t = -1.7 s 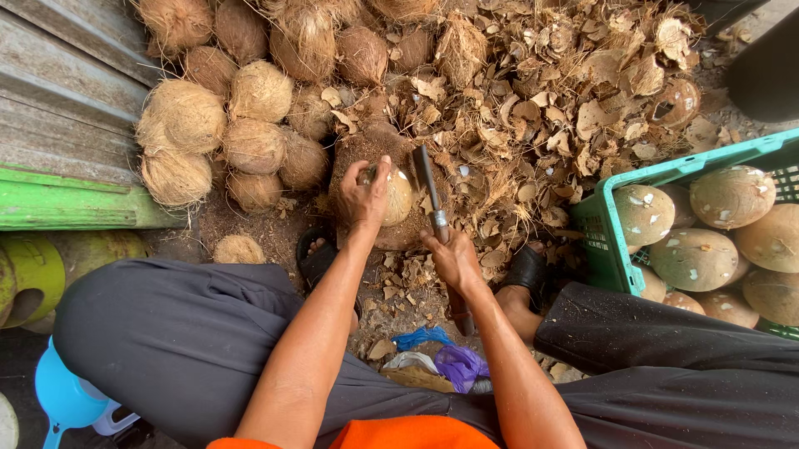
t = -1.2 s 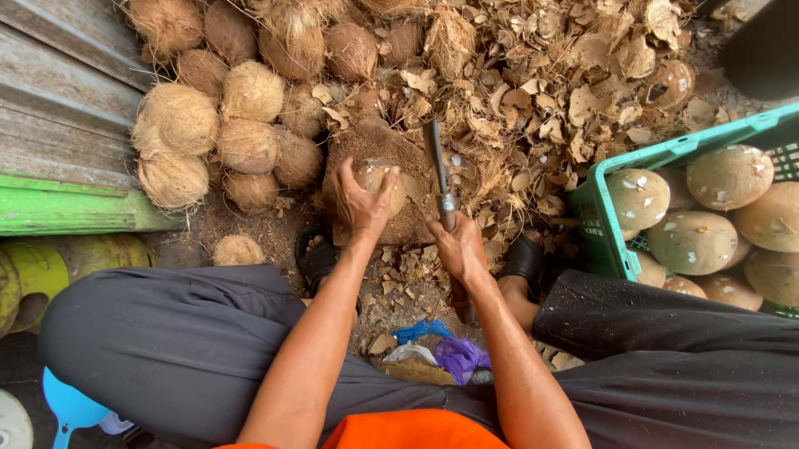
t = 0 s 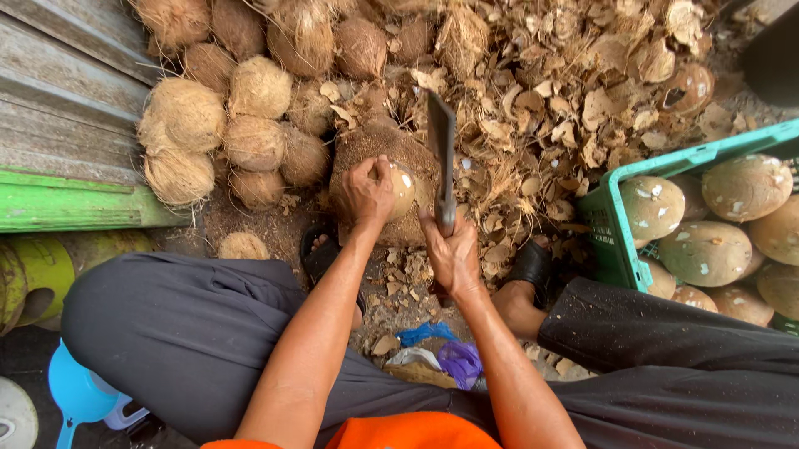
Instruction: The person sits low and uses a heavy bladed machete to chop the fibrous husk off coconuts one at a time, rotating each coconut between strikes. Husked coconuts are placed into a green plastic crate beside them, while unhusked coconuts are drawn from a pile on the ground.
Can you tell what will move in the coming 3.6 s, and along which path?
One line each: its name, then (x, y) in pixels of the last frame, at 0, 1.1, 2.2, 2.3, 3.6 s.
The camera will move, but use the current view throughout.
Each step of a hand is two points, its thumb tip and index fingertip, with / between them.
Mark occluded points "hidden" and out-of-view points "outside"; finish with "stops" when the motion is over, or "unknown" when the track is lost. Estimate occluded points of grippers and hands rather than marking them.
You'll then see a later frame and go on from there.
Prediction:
machete with wooden handle: (444, 210) (428, 214) (451, 202) (457, 198) (443, 209)
left hand: (384, 154)/(383, 170) (379, 163)/(380, 173) (396, 183)/(376, 162) (392, 169)/(369, 158) (404, 204)/(378, 166)
right hand: (427, 215)/(435, 237) (414, 228)/(425, 245) (433, 214)/(444, 233) (439, 215)/(446, 229) (427, 222)/(441, 241)

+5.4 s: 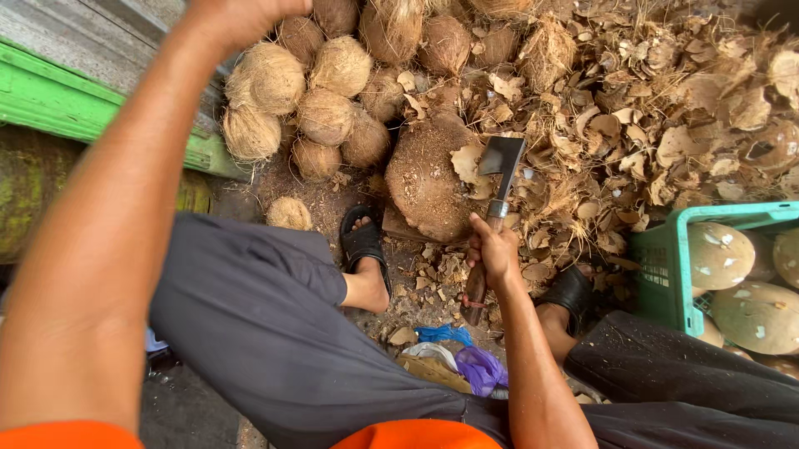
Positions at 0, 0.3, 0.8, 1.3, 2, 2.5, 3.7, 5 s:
machete with wooden handle: (497, 210) (502, 217) (503, 232) (502, 233) (505, 237) (503, 243) (537, 202) (475, 225)
large pale fibrous coconut: (270, 79) (270, 79) (270, 79) (270, 79) (270, 79) (275, 74) (429, 176) (423, 167)
small fibrous coconut: (288, 216) (288, 216) (293, 224) (302, 199) (298, 207) stops
left hand: (298, 56)/(281, 15) (308, 126)/(298, 123) (298, 199)/(275, 220) (269, 162)/(236, 183) (286, 133)/(214, 91) (301, 119)/(265, 51) (441, 135)/(423, 128) (414, 135)/(411, 156)
right hand: (472, 217)/(477, 228) (476, 224)/(486, 236) (477, 236)/(485, 256) (474, 237)/(478, 255) (475, 240)/(481, 258) (476, 245)/(480, 266) (515, 212)/(519, 217) (465, 245)/(464, 258)

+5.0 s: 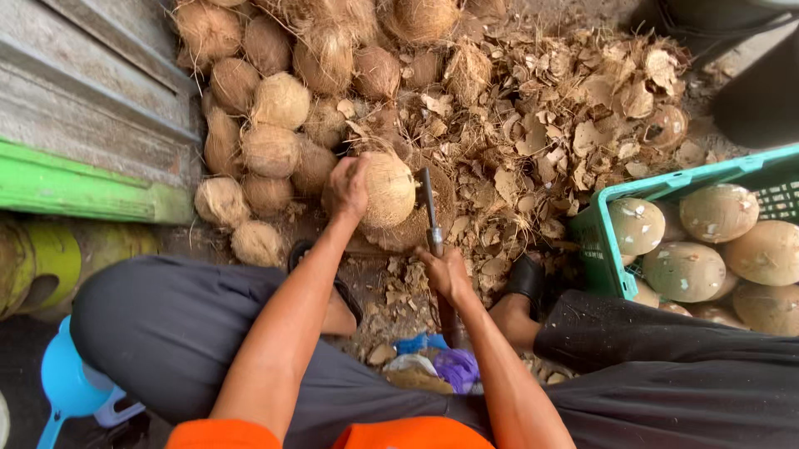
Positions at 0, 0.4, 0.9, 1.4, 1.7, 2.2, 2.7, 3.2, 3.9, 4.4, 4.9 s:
machete with wooden handle: (434, 236) (442, 237) (446, 227) (439, 233) (476, 220) (438, 234) (442, 240) (452, 234) (479, 213) (483, 205) (476, 217)
large pale fibrous coconut: (378, 190) (383, 200) (381, 189) (385, 191) (387, 191) (386, 195) (390, 185) (398, 194) (391, 192) (371, 197) (378, 200)
left hand: (363, 160)/(363, 180) (409, 212)/(393, 145) (373, 158)/(355, 160) (380, 157)/(357, 174) (383, 161)/(358, 174) (394, 171)/(360, 174) (386, 152)/(369, 150) (405, 171)/(386, 161) (395, 166)/(375, 157) (364, 167)/(353, 169) (384, 183)/(367, 163)
right hand: (428, 257)/(429, 269) (429, 253)/(435, 260) (434, 245)/(439, 248) (427, 238)/(433, 256) (446, 221)/(447, 237) (429, 251)/(430, 258) (429, 249)/(431, 262) (431, 245)/(438, 261) (453, 218)/(455, 239) (467, 217)/(473, 236) (436, 211)/(454, 194)

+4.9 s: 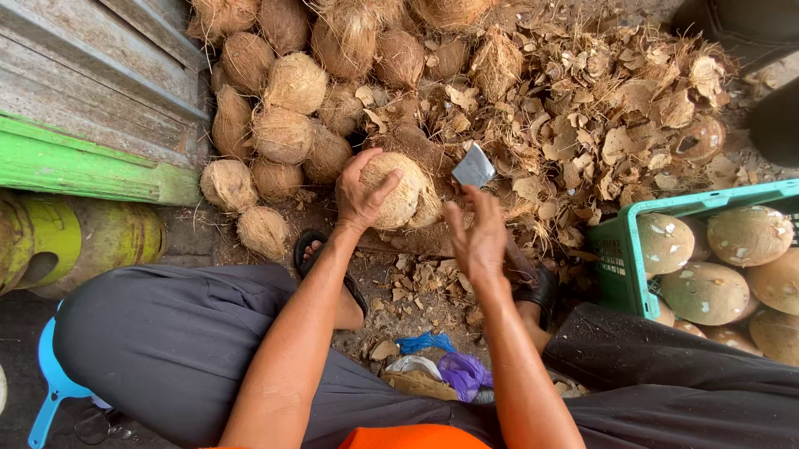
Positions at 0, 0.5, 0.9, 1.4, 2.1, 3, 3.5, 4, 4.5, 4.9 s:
large pale fibrous coconut: (390, 190) (390, 195) (392, 194) (391, 192) (390, 195) (388, 171) (372, 169) (376, 174) (382, 172) (394, 176)
strip of coconut husk fibre: hidden hidden hidden hidden (413, 228) (400, 223) (394, 220) (588, 269) hidden hidden
left hand: (397, 173)/(380, 150) (393, 184)/(380, 156) (397, 182)/(382, 157) (399, 178)/(383, 153) (392, 184)/(367, 149) (425, 167)/(361, 136) (391, 154)/(353, 132) (399, 169)/(358, 130) (393, 171)/(368, 137) (383, 144)/(374, 141)
right hand: (449, 205)/(469, 188) (457, 189)/(456, 185) (460, 175)/(458, 164) (459, 177)/(459, 181) (412, 210)/(433, 192) (376, 221)/(383, 211) (418, 235)/(423, 227) (577, 264)/(577, 257) (773, 123)/(787, 115) (489, 235)/(514, 220)

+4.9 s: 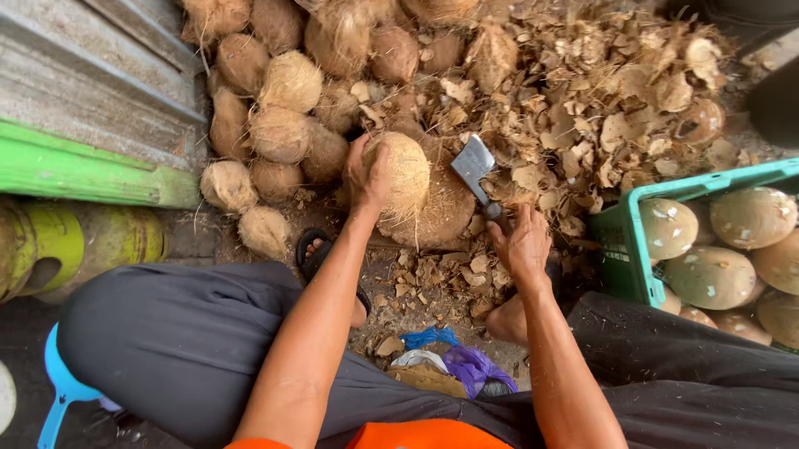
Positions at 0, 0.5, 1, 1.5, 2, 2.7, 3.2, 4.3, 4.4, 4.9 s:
machete with wooden handle: (492, 211) (492, 188) (472, 207) (481, 204) (501, 198) (468, 198) (455, 209) (497, 210) (457, 216) (467, 206)
left hand: (381, 141)/(373, 139) (376, 137)/(373, 145) (382, 140)/(371, 144) (382, 139)/(370, 141) (384, 139)/(369, 140) (391, 146)/(375, 147) (381, 147)/(364, 150) (389, 145)/(383, 146) (392, 147)/(385, 147) (399, 147)/(383, 141)
right hand: (490, 230)/(515, 213) (494, 214)/(503, 211) (457, 232)/(460, 235) (458, 228)/(467, 244) (468, 225)/(469, 230) (446, 219)/(458, 236) (444, 234)/(455, 236) (464, 216)/(467, 234) (446, 226)/(450, 239) (449, 221)/(463, 242)

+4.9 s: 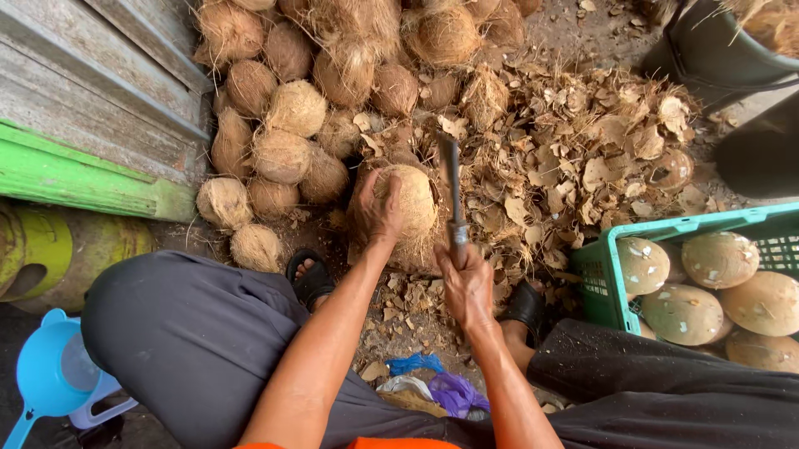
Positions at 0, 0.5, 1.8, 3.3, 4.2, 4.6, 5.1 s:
machete with wooden handle: (458, 233) (446, 240) (467, 235) (450, 235) (446, 247) (452, 240) (435, 236)
left hand: (394, 173)/(379, 167) (390, 174)/(380, 169) (385, 159)/(387, 176) (391, 161)/(392, 175) (387, 166)/(385, 171) (385, 162)/(386, 178) (386, 158)/(387, 178)
right hand: (439, 247)/(452, 268) (432, 261)/(436, 273) (442, 250)/(448, 271) (439, 243)/(444, 262) (431, 270)/(447, 289) (426, 253)/(431, 266) (418, 254)/(428, 273)

